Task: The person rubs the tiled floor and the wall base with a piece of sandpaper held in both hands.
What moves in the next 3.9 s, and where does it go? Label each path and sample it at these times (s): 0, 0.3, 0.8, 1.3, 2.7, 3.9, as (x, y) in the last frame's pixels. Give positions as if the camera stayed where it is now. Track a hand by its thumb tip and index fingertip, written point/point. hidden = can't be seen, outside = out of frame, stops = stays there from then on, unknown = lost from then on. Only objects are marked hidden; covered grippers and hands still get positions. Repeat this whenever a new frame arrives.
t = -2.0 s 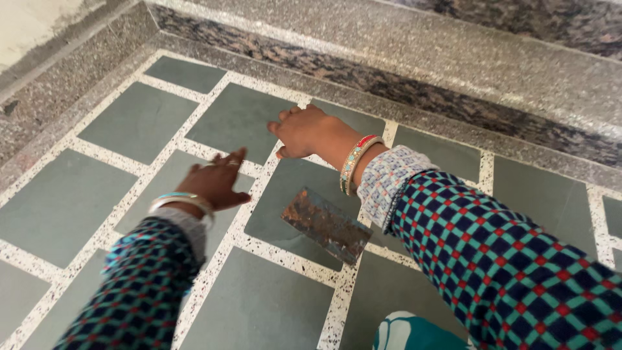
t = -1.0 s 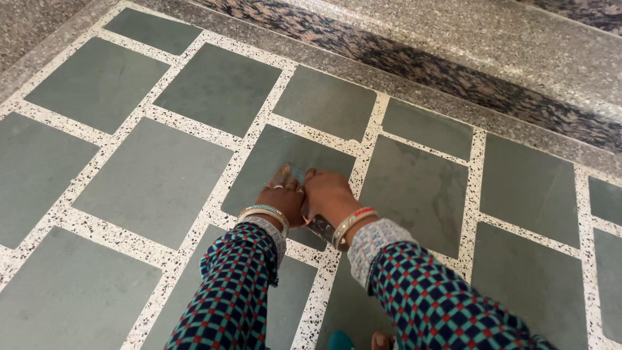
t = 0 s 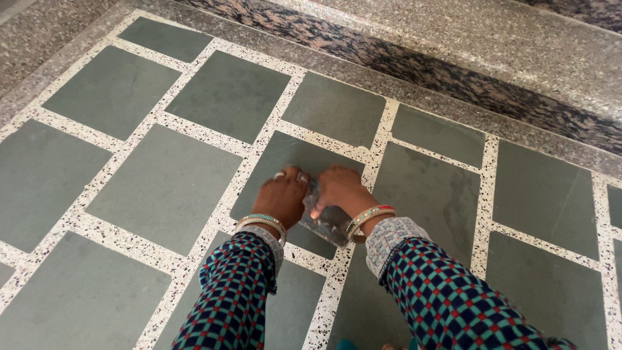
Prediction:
rectangular sandpaper sheet: (319, 212) (299, 193) (251, 173) (218, 143) (114, 117) (118, 84)
left hand: (296, 198)/(305, 178) (282, 178)/(289, 153) (251, 185)/(257, 183) (231, 193)/(240, 169) (185, 179)/(192, 155) (167, 167)/(160, 143)
right hand: (317, 221)/(326, 189) (300, 190)/(300, 168) (277, 198)/(268, 187) (268, 186)/(251, 168) (209, 168)/(221, 150) (169, 142)/(174, 122)

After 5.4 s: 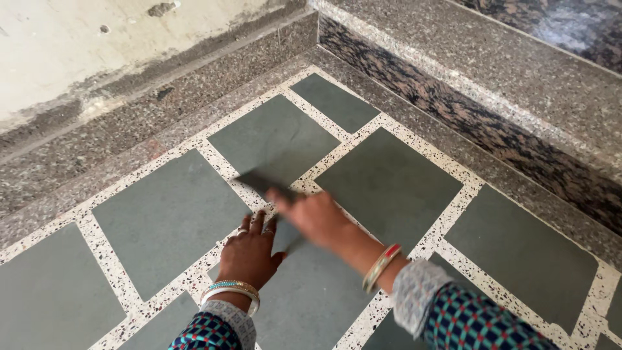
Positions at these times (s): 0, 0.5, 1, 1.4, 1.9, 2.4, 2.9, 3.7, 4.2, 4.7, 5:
rectangular sandpaper sheet: (272, 190) (290, 172) (302, 176) (295, 211) (301, 142) (301, 120) (298, 109) (323, 68) (318, 73) (321, 76) (297, 92)
left hand: (282, 258)/(271, 222) (281, 267)/(267, 216) (269, 263)/(266, 212) (272, 249)/(260, 220) (300, 203)/(288, 165) (298, 174)/(286, 140) (321, 148)/(305, 104) (325, 158)/(311, 112) (323, 159)/(312, 112) (322, 157)/(304, 108) (326, 156)/(292, 108)
right hand: (297, 212)/(273, 187) (309, 199)/(286, 176) (325, 207)/(308, 180) (342, 240)/(310, 214) (328, 158)/(306, 139) (325, 130)/(308, 113) (318, 144)/(310, 109) (341, 85)/(336, 74) (340, 92)/(331, 76) (335, 99)/(330, 83) (321, 112)/(310, 92)

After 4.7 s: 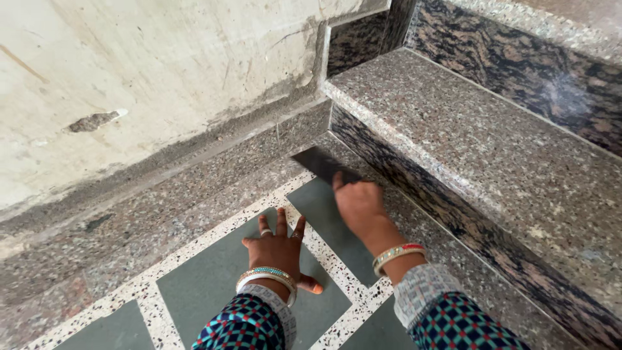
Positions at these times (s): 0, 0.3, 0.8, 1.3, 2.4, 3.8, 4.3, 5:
rectangular sandpaper sheet: (327, 167) (296, 186) (278, 192) (271, 194) (288, 201) (138, 309) (129, 261) (110, 330)
left hand: (321, 298)/(302, 216) (326, 295)/(286, 215) (322, 291)/(277, 222) (321, 292)/(276, 224) outside/(128, 333) outside/(118, 346) outside/(120, 342) outside/(124, 343)
right hand: (344, 197)/(338, 175) (325, 213)/(313, 186) (307, 202)/(296, 184) (298, 211)/(291, 189) (291, 225)/(285, 206) (203, 291)/(165, 287) (186, 252)/(160, 242) (171, 292)/(125, 297)

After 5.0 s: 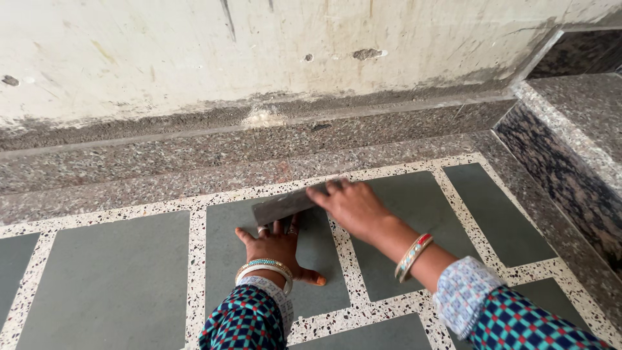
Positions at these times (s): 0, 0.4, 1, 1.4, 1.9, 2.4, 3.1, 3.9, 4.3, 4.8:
rectangular sandpaper sheet: (294, 203) (319, 166) (310, 169) (330, 160) (250, 222) (284, 196) (279, 208) (246, 206) (145, 284) (310, 231)
left hand: (324, 288)/(295, 217) (323, 293)/(298, 213) (321, 296)/(296, 214) (329, 288)/(285, 224) (307, 292)/(273, 242) (233, 322)/(198, 278) outside/(176, 304) outside/(129, 331) outside/(125, 339) outside/(129, 349)
right hand: (337, 197)/(309, 187) (356, 173)/(338, 157) (339, 169)/(334, 167) (361, 176)/(351, 159) (293, 236)/(279, 221) (298, 223)/(305, 224) (289, 224)/(302, 239) (259, 246)/(264, 240) (173, 320)/(170, 296) (322, 248)/(319, 233)

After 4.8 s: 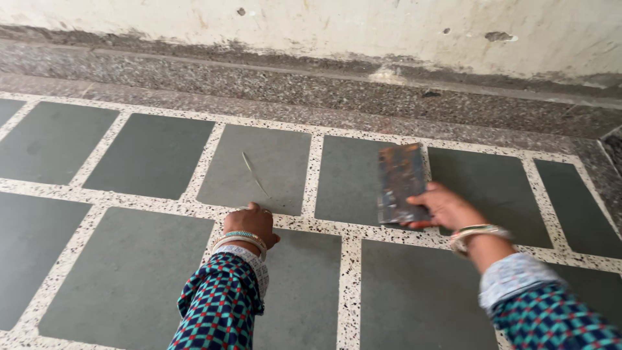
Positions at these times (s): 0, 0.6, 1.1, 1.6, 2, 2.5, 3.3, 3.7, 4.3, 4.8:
rectangular sandpaper sheet: (403, 184) (440, 179) outside (569, 253) outside (505, 272) (444, 258) (483, 219) (380, 204) (345, 216)
left hand: (278, 240)/(263, 217) (332, 223)/(323, 204) (406, 247)/(403, 224) (474, 271)/(474, 236) (505, 284)/(506, 247) (476, 248)/(484, 227) (403, 217)/(403, 206) (374, 213)/(372, 199) (355, 214)/(351, 211) (291, 226)/(293, 226)
right hand: (411, 198)/(408, 189) (446, 203)/(455, 171) outside (586, 284)/(584, 311) outside (518, 295)/(529, 269) (459, 276)/(466, 246) (485, 230)/(499, 211) (393, 224)/(400, 199) (357, 227)/(362, 204)

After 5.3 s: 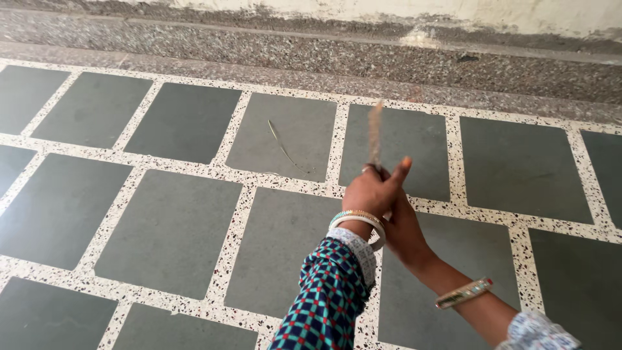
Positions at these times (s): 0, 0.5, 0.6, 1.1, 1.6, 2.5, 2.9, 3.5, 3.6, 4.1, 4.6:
rectangular sandpaper sheet: (376, 151) (361, 192) (336, 181) (357, 165) (274, 166) (250, 171) (316, 187) (284, 162) (311, 182) (264, 160) (314, 163)
left hand: (403, 164)/(379, 181) (358, 206)/(347, 198) (333, 192)/(320, 187) (340, 189)/(333, 178) (270, 186)/(261, 186) (237, 196)/(231, 198) (294, 219)/(292, 196) (263, 189)/(261, 189) (290, 211)/(285, 196) (258, 176)/(252, 177) (293, 192)/(289, 183)
right hand: (369, 210)/(382, 174) (412, 173)/(404, 178) (404, 173)/(396, 178) (394, 173)/(386, 178) (387, 179)/(382, 185) (310, 187)/(306, 186) (306, 206)/(305, 186) (303, 210)/(305, 180) (306, 212)/(308, 188) (308, 211)/(307, 181) (306, 211)/(302, 182)

